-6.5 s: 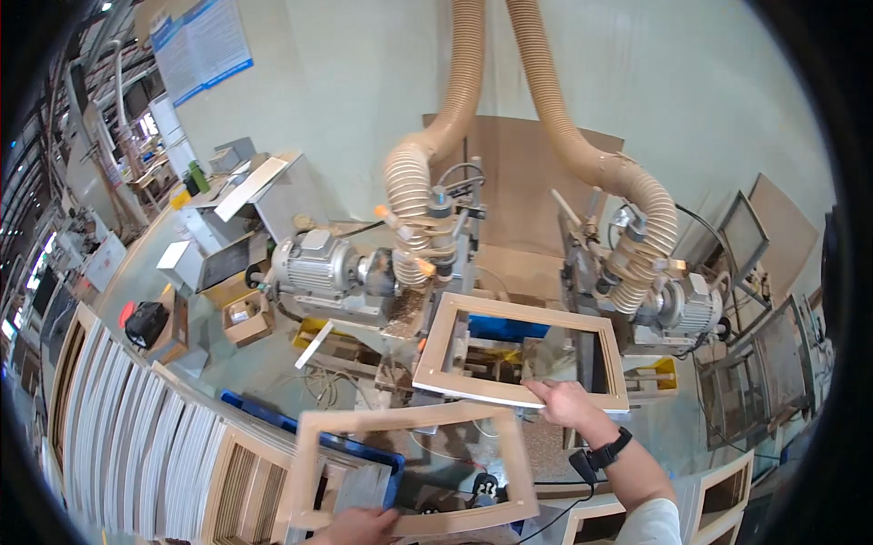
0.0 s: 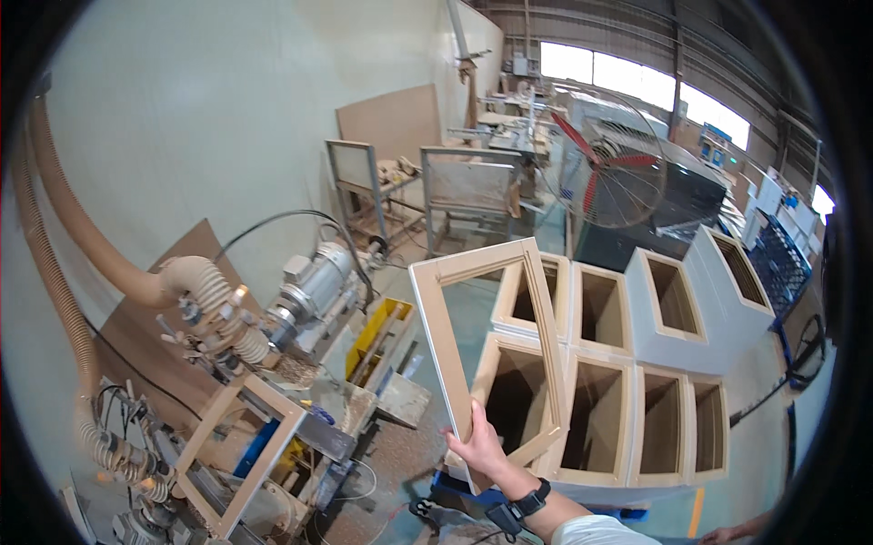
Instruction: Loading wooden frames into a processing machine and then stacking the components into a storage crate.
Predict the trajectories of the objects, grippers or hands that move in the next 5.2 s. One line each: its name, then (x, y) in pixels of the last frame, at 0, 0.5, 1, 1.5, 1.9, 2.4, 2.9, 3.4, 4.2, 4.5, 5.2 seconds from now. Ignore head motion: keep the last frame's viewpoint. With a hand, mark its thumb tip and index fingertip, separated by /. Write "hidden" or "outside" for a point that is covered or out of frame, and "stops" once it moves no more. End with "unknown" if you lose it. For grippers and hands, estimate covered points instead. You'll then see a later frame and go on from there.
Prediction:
wooden frame: (239, 452) (239, 452) (239, 452) (239, 452) (239, 452) (239, 452) (239, 452) (231, 457) outside hidden hidden
wooden frame: (494, 357) (315, 439) (202, 434) (332, 425) (375, 391) (395, 368) (389, 356) (243, 477) (241, 451) stops
right hand: (449, 431)/(465, 397) (408, 479)/(372, 465) (346, 526)/(301, 496) (472, 413)/(410, 376) (509, 385)/(459, 345) (501, 412)/(454, 362) (483, 440)/(436, 394) (333, 494)/(301, 468) (292, 464)/(273, 451) (293, 455)/(271, 449) (279, 468)/(258, 453)

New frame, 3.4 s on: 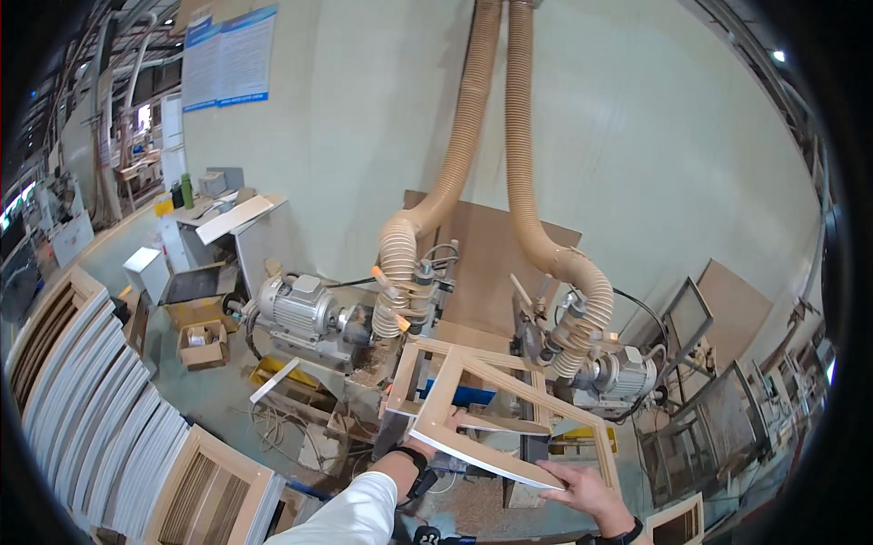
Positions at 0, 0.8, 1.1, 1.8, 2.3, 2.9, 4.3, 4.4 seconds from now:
wooden frame: (471, 386) (294, 513) (247, 522) (243, 469) (243, 469) (243, 469) hidden hidden
wooden frame: (511, 422) (473, 389) (470, 387) (483, 394) (483, 395) (465, 384) (196, 508) (199, 504)
wooden frame: hidden hidden hidden outside outside (599, 420) (465, 387) (465, 387)
left hand: (465, 436)/(462, 413) outside outside (241, 544)/(212, 532) (378, 463)/(367, 438) (467, 434)/(460, 413) outside outside/(199, 534)
right hand: (540, 495)/(545, 462) (485, 436)/(488, 416) (492, 433)/(489, 414) (480, 428)/(487, 407) (573, 544)/outside (594, 489)/(597, 460) (551, 448)/(568, 429) (598, 483)/(621, 475)

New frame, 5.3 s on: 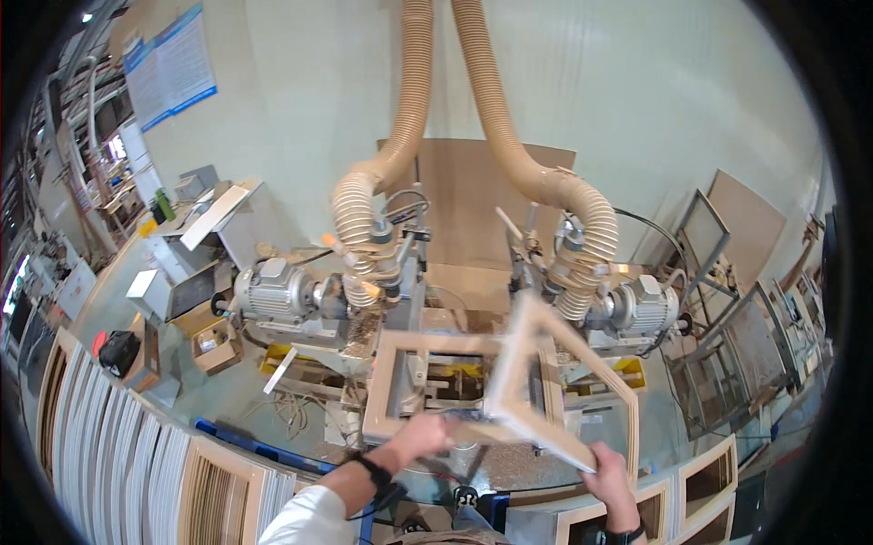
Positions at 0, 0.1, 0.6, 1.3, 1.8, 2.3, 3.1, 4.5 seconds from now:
wooden frame: (457, 388) (451, 427) (277, 526) (228, 518) (218, 516) (211, 504) (211, 504) hidden
wooden frame: (566, 392) (516, 386) (456, 350) (436, 362) (436, 362) (468, 348) (264, 525) hidden
wooden frame: hidden hidden hidden hidden hidden (659, 406) (464, 349) (474, 354)
left hand: (452, 441)/(448, 427) (440, 480)/(436, 468) outside outside/(256, 542) (288, 510)/(262, 495) (464, 404)/(456, 384) outside (462, 411)/(462, 379)
right hand: (580, 469)/(585, 453) (548, 451)/(544, 433) (495, 393)/(482, 376) (417, 364)/(414, 338) (548, 398)/(554, 384) (630, 453)/(642, 438) (500, 390)/(484, 373) (613, 509)/(624, 507)

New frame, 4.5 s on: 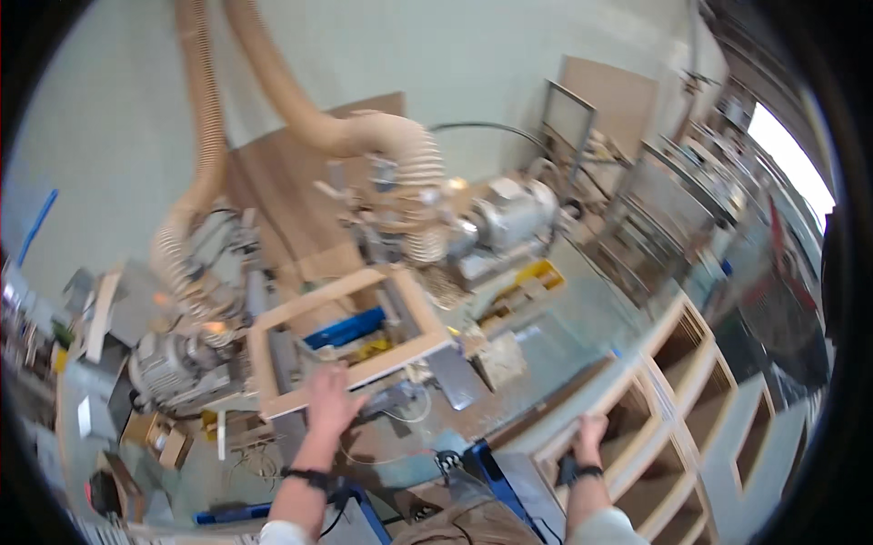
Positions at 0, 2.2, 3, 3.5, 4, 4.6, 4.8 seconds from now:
wooden frame: (349, 338) outside outside outside outside hidden hidden
wooden frame: (607, 436) (271, 374) (332, 337) (287, 530) outside outside outside
wooden frame: hidden hidden (620, 362) (366, 350) (350, 331) (345, 336) (345, 336)
left hand: (364, 401)/(344, 371) outside (365, 392)/(353, 369) outside outside outside outside

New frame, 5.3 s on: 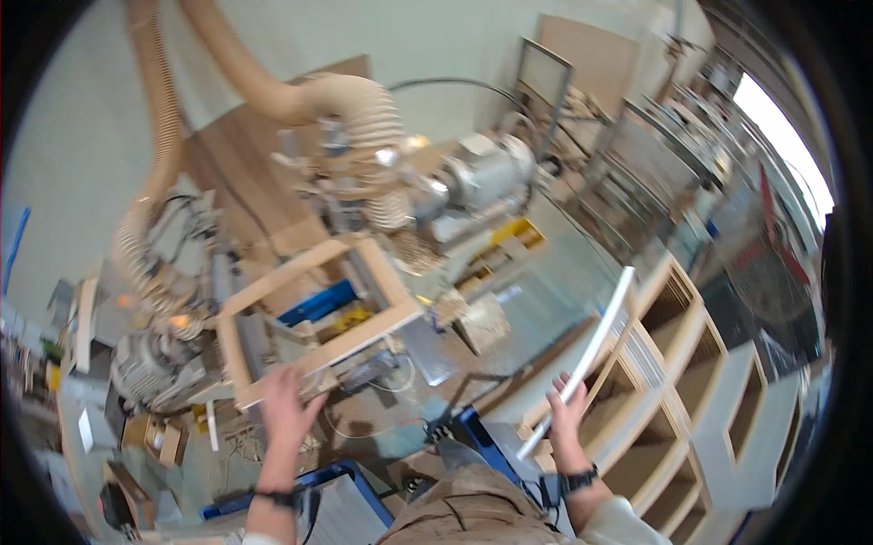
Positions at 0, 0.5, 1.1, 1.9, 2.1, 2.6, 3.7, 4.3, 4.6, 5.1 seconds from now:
wooden frame: (318, 317) (350, 420) outside outside outside outside hidden hidden hidden hidden
wooden frame: (584, 361) (351, 340) (314, 316) (322, 319) (322, 319) (315, 328) outside outside outside outside
wooden frame: hidden hidden hidden (598, 399) (601, 401) (506, 265) (310, 316) (326, 318) (326, 318) (329, 365)
wooden frame: hidden hidden hidden hidden hidden hidden hidden (598, 400) (586, 387) (402, 309)
left hand: (318, 407)/(294, 377) (375, 476)/(366, 460) outside outside (260, 497)/(229, 484) (340, 393)/(326, 376) outside outside/(225, 539) (283, 428)/(263, 396) (364, 424)/(343, 413)
right hand: (552, 397)/(570, 378) (431, 369)/(406, 356) (373, 332)/(351, 325) (549, 380)/(583, 381) (552, 392)/(582, 390) (536, 384)/(535, 355) (362, 335)/(340, 330) (553, 387)/(586, 396) (555, 389)/(565, 390) (488, 381)/(478, 356)

